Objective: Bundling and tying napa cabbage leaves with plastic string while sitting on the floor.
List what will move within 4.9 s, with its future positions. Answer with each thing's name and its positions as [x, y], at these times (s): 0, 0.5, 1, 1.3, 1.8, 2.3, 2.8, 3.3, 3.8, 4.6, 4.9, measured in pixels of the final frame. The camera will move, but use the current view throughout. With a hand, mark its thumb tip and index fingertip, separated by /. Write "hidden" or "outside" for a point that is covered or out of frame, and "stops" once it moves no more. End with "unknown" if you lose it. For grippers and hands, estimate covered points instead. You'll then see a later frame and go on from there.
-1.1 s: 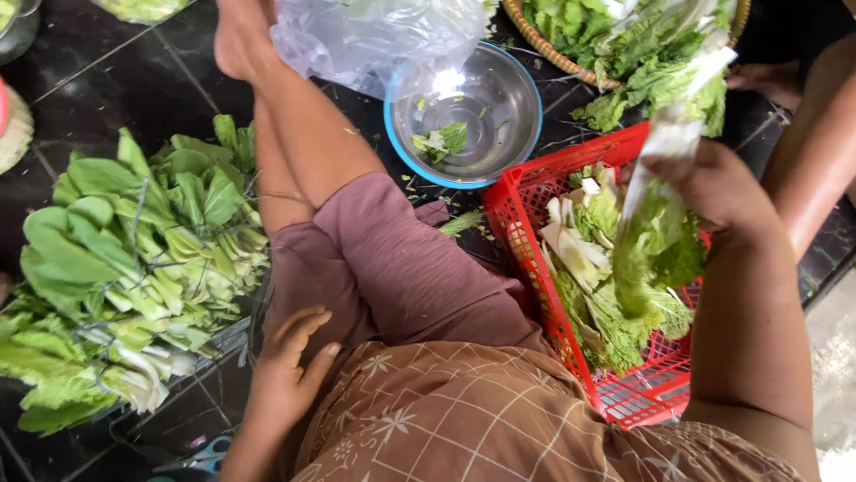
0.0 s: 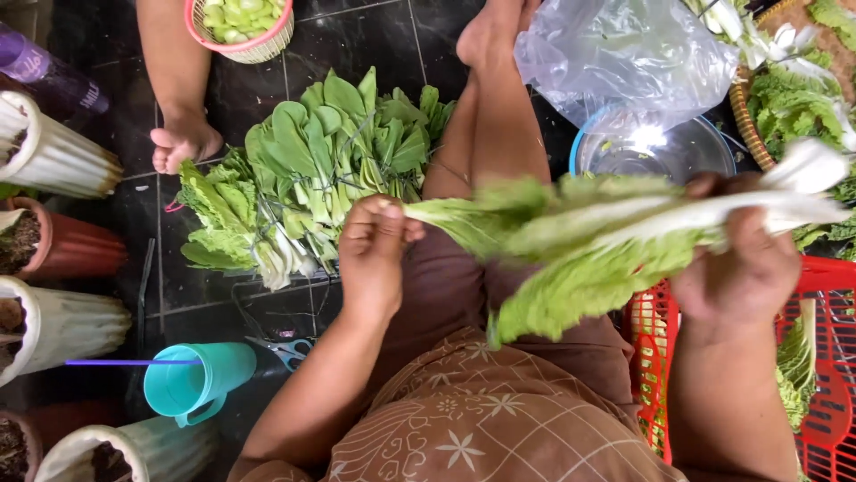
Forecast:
bunch of napa cabbage leaves: [642, 234] [502, 234] [577, 215] [653, 189] [633, 204] [693, 136] [467, 219] [465, 248] [468, 251] [469, 246] [471, 244]
thin black plastic string: hidden hidden hidden [499, 231] [494, 221] [459, 182] [432, 273] [438, 277] [504, 273] [482, 261] [475, 267]
left hand: [396, 210]/[399, 211] [488, 232]/[482, 215] [487, 247]/[499, 222] [479, 254]/[478, 228] [481, 237]/[493, 232] [461, 188]/[459, 222] [438, 272]/[433, 276] [439, 275]/[439, 272] [449, 274]/[449, 277] [479, 265]/[481, 270] [475, 258]/[476, 258]
right hand: [738, 216]/[726, 194] [500, 246]/[492, 195] [566, 210]/[569, 173] [680, 167]/[695, 142] [654, 187]/[669, 157] [709, 137]/[745, 112] [481, 274]/[458, 267] [503, 303]/[467, 275] [536, 274]/[531, 271] [484, 263]/[482, 254] [480, 281]/[481, 280]

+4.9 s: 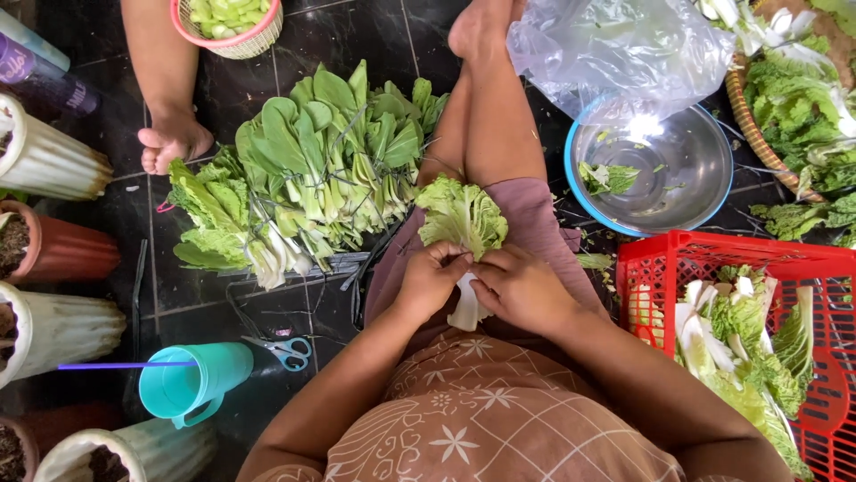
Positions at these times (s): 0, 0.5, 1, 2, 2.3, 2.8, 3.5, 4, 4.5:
thin black plastic string: [469, 264] [473, 263] [472, 263] [477, 271] [488, 270] [469, 266] [464, 260] [467, 261] [471, 261]
left hand: [470, 254]/[471, 255] [469, 267]/[469, 264] [462, 263]/[466, 262] [470, 268]/[467, 269] [482, 272]/[470, 258] [470, 263]/[470, 265] [464, 270]/[444, 241] [461, 271]/[454, 257] [464, 268]/[466, 263]
right hand: [475, 278]/[476, 277] [479, 262]/[481, 259] [478, 266]/[476, 255] [499, 262]/[508, 267] [499, 274]/[502, 271] [468, 277]/[465, 258] [471, 261]/[469, 259] [477, 261]/[481, 258] [477, 264]/[474, 266]

